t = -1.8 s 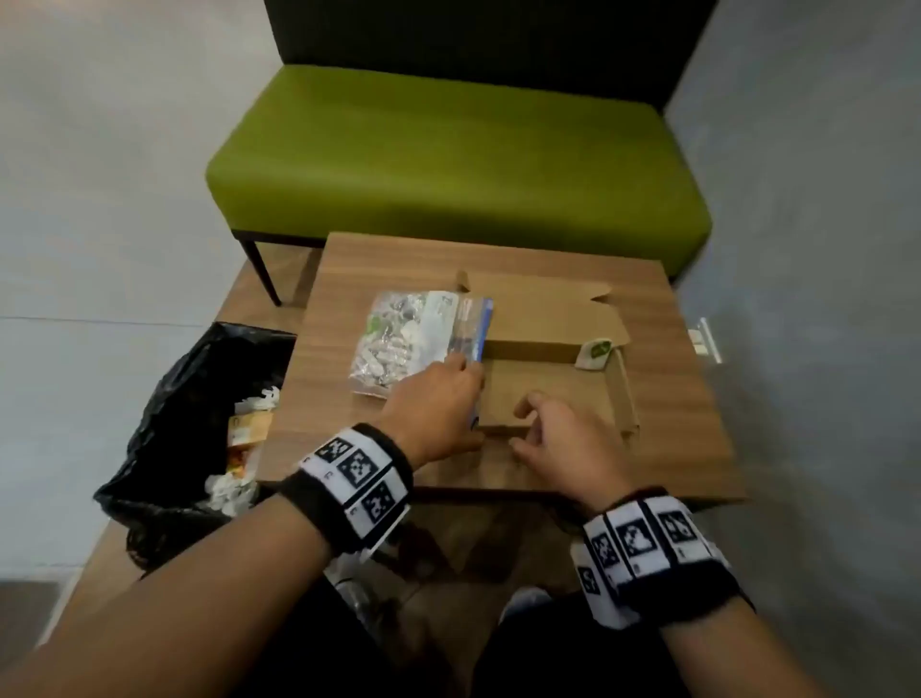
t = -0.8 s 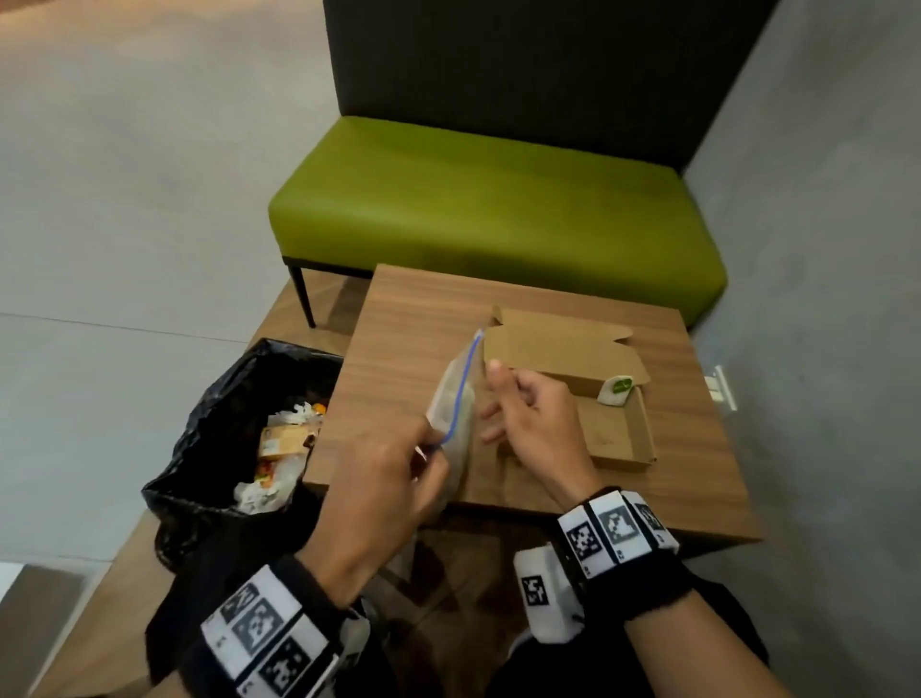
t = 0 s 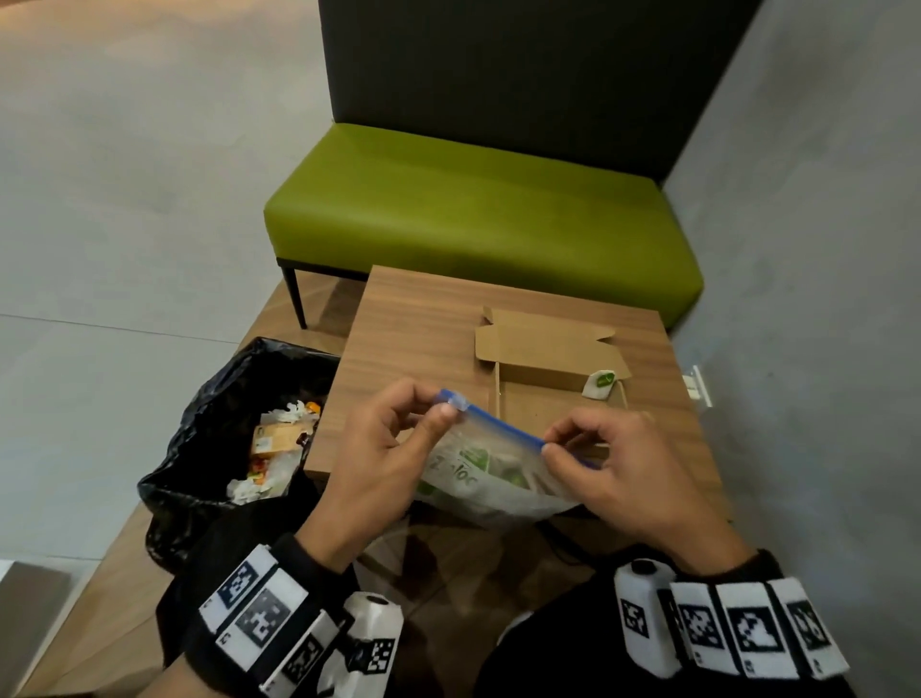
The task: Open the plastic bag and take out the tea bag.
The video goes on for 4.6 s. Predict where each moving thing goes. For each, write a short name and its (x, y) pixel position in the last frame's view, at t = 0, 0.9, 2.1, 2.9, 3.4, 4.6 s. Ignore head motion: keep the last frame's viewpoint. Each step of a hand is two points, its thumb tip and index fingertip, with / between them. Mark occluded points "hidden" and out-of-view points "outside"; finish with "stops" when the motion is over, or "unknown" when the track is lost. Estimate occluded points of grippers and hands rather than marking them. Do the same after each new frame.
clear zip bag of tea bags: (492, 463) (469, 459) (461, 516) (477, 574) (480, 575) (496, 509)
left hand: (454, 407)/(462, 411) (409, 371)/(421, 395) (418, 474)/(437, 464) (459, 465)/(470, 467) (469, 472)/(466, 456) (427, 485)/(464, 506)
right hand: (538, 444)/(537, 449) (569, 493)/(574, 487) (552, 492)/(542, 493) (513, 549)/(497, 557) (517, 538)/(508, 554) (545, 504)/(535, 507)

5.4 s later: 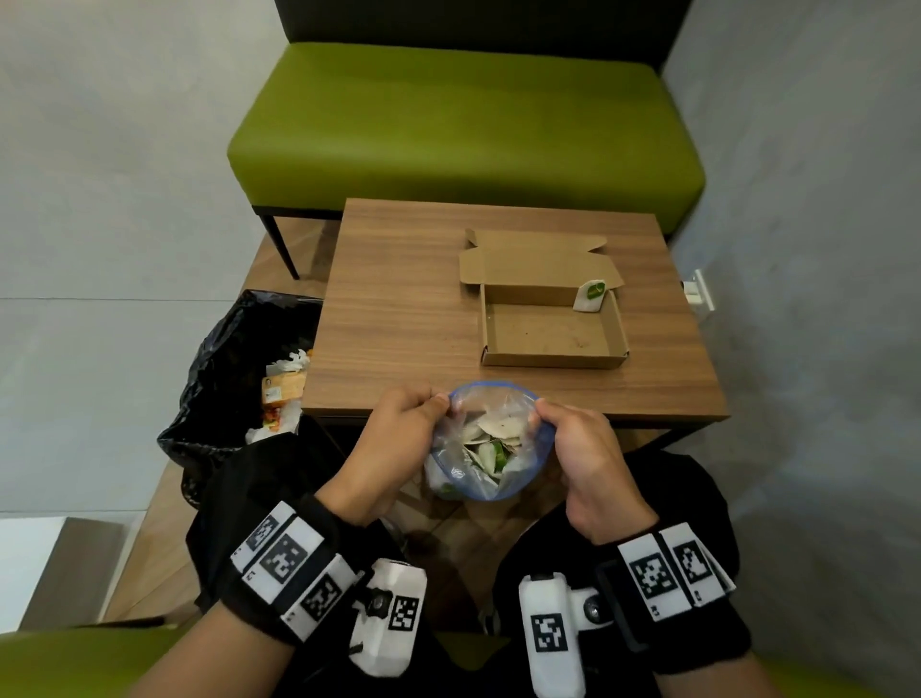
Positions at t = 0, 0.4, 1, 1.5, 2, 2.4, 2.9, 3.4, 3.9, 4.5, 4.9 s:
clear zip bag of tea bags: (488, 442) (480, 450) (487, 462) (498, 478) (479, 450) (485, 457) (464, 459) (466, 415) (491, 419) (471, 421) (485, 419)
left hand: (440, 395)/(460, 419) (433, 406)/(452, 401) (448, 407)/(450, 430) (505, 422)/(500, 412) (459, 370)/(453, 419) (453, 382)/(452, 387) (456, 381)/(442, 416) (402, 345)/(398, 396) (443, 363)/(443, 354) (445, 363)/(427, 410) (451, 379)/(458, 401)
right hand: (533, 409)/(531, 423) (537, 387)/(516, 420) (524, 397)/(532, 430) (512, 392)/(505, 415) (501, 403)/(501, 401) (515, 389)/(491, 402) (486, 394)/(507, 388) (518, 407)/(498, 404) (536, 388)/(516, 391) (483, 400)/(498, 391) (538, 384)/(511, 393)

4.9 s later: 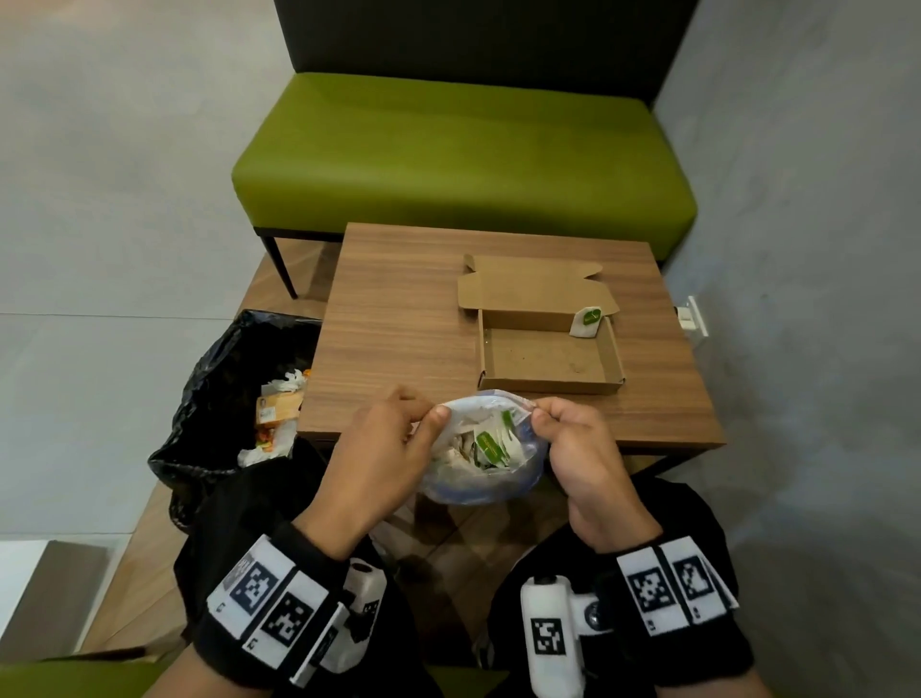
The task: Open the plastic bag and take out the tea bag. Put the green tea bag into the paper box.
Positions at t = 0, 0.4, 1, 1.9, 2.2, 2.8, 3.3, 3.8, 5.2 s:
clear zip bag of tea bags: (484, 448) (469, 468) (434, 426) (416, 382) (409, 380) (398, 335) (401, 331) (403, 336) (420, 335)
left hand: (450, 407)/(456, 429) (463, 397)/(457, 412) (386, 367)/(387, 401) (358, 317)/(365, 374) (360, 333)/(357, 340) (352, 313)/(348, 352) (368, 351)/(383, 369) (370, 358)/(383, 368) (390, 328)/(361, 324)
right hand: (536, 412)/(509, 421) (506, 390)/(485, 407) (482, 388)/(461, 391) (460, 359)/(457, 360) (455, 346)/(443, 358) (440, 303)/(438, 298) (420, 341)/(416, 335) (411, 349)/(414, 353) (520, 321)/(522, 328)

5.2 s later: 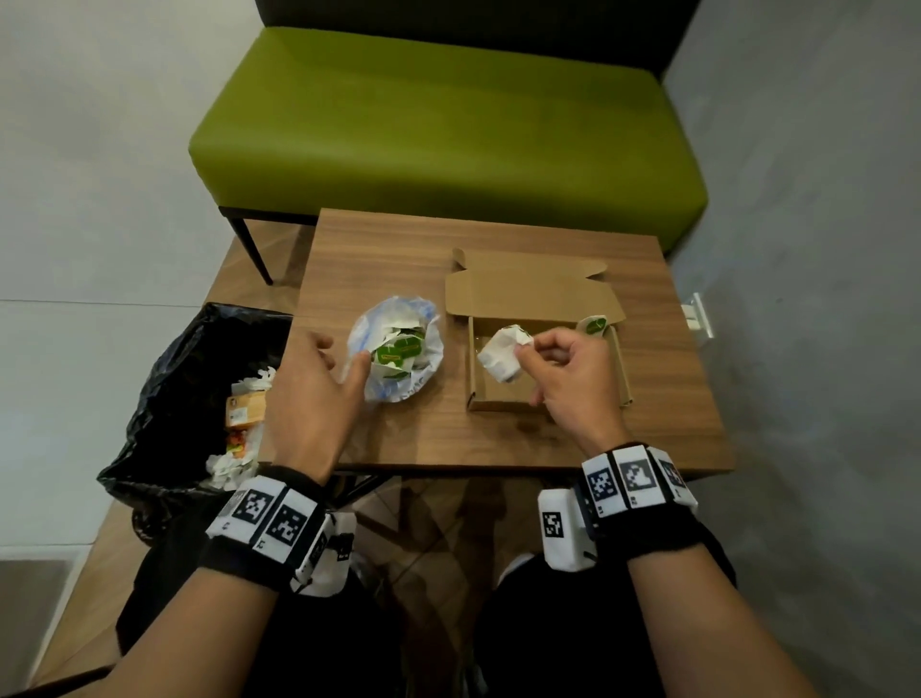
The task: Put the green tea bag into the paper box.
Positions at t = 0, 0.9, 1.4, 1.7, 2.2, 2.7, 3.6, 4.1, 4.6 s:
open brown cardboard box: (538, 330) (520, 350) (526, 360) stops
white tea bag with green tag: (505, 351) (534, 411) (516, 420) (523, 419) (545, 402) (524, 397) (582, 373) (581, 366) (591, 357)
white tea bag with green tag: (499, 358) (527, 417) (508, 426) (514, 428) (471, 393) (498, 402) (489, 391) (494, 406) (520, 396)
left hand: (364, 348)/(330, 341) (483, 425)/(474, 430) (515, 419)/(501, 384) (505, 426)/(503, 399) (463, 391)/(466, 368) (516, 390)/(515, 393) (494, 404)/(500, 394) (499, 418)/(508, 406) (513, 408)/(498, 377)
right hand: (517, 343)/(520, 351) (546, 402)/(544, 403) (520, 418)/(523, 415) (528, 412)/(532, 412) (555, 393)/(555, 389) (532, 395)/(530, 386) (585, 367)/(584, 366) (592, 357)/(593, 346) (519, 391)/(516, 381)

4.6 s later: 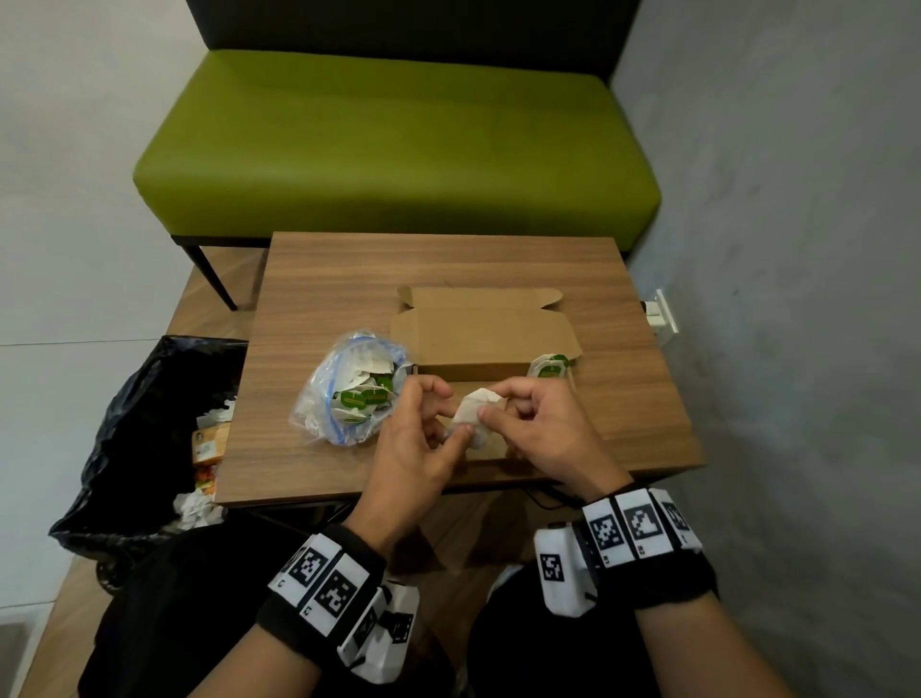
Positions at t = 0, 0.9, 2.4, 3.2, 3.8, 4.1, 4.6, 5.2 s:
clear zip bag of tea bags: (350, 389) (350, 389) (350, 389) (361, 380) (337, 371) (333, 359) (335, 329) (329, 339)
white tea bag with green tag: (478, 413) (504, 404) (543, 383) stops
white tea bag with green tag: hidden hidden hidden hidden hidden (334, 361) (392, 349) (386, 390)
white tea bag with green tag: hidden hidden hidden hidden hidden (335, 369) (382, 365) (369, 410)
left hand: (472, 426)/(453, 396) (497, 414)/(500, 409) (503, 457)/(508, 445) (342, 407)/(350, 367) (318, 396)/(310, 345) (310, 384)/(295, 330) (340, 347)/(325, 310) (365, 407)/(355, 380)
right hand: (478, 408)/(475, 398) (514, 399)/(514, 390) (559, 371)/(560, 364) (372, 402)/(377, 383) (329, 381)/(340, 365) (338, 358)/(342, 356) (394, 351)/(399, 352) (389, 386)/(391, 382)

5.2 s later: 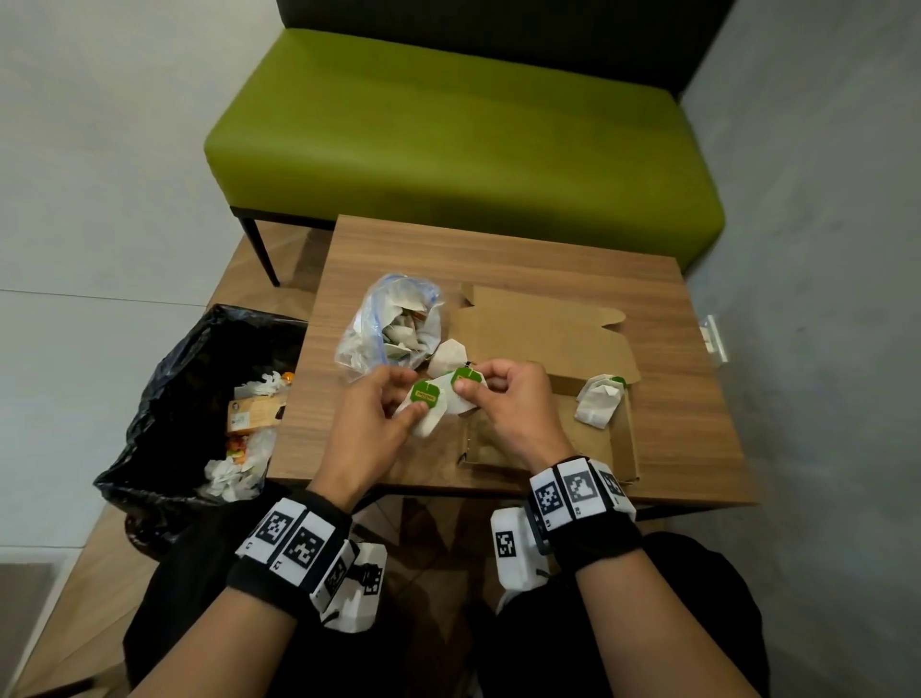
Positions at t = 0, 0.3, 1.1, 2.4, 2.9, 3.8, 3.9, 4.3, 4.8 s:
white tea bag with green tag: (463, 389) (452, 398) (499, 402) (613, 404) (621, 407) stops
white tea bag with green tag: (426, 404) (393, 397) hidden (438, 412) (441, 406) (506, 386) (511, 391) (508, 366) (452, 315)
white tea bag with green tag: (448, 357) (448, 357) (448, 357) (448, 357) (448, 357) (480, 445) (482, 461) (479, 448) hidden
left hand: (426, 401)/(419, 373) (394, 394)/(389, 378) (486, 403)/(490, 393) (544, 466)/(552, 459) (448, 407)/(437, 387) (490, 386)/(505, 392) (492, 386)/(508, 395) (492, 361)/(507, 367) (438, 301)/(459, 312)
right hand: (453, 383)/(458, 380) (442, 387)/(451, 390) (500, 393)/(500, 387) (621, 394)/(626, 387) (578, 384)/(584, 383) (492, 424)/(492, 391) (495, 425)/(488, 407) (507, 405)/(508, 365) (461, 400)/(454, 383)

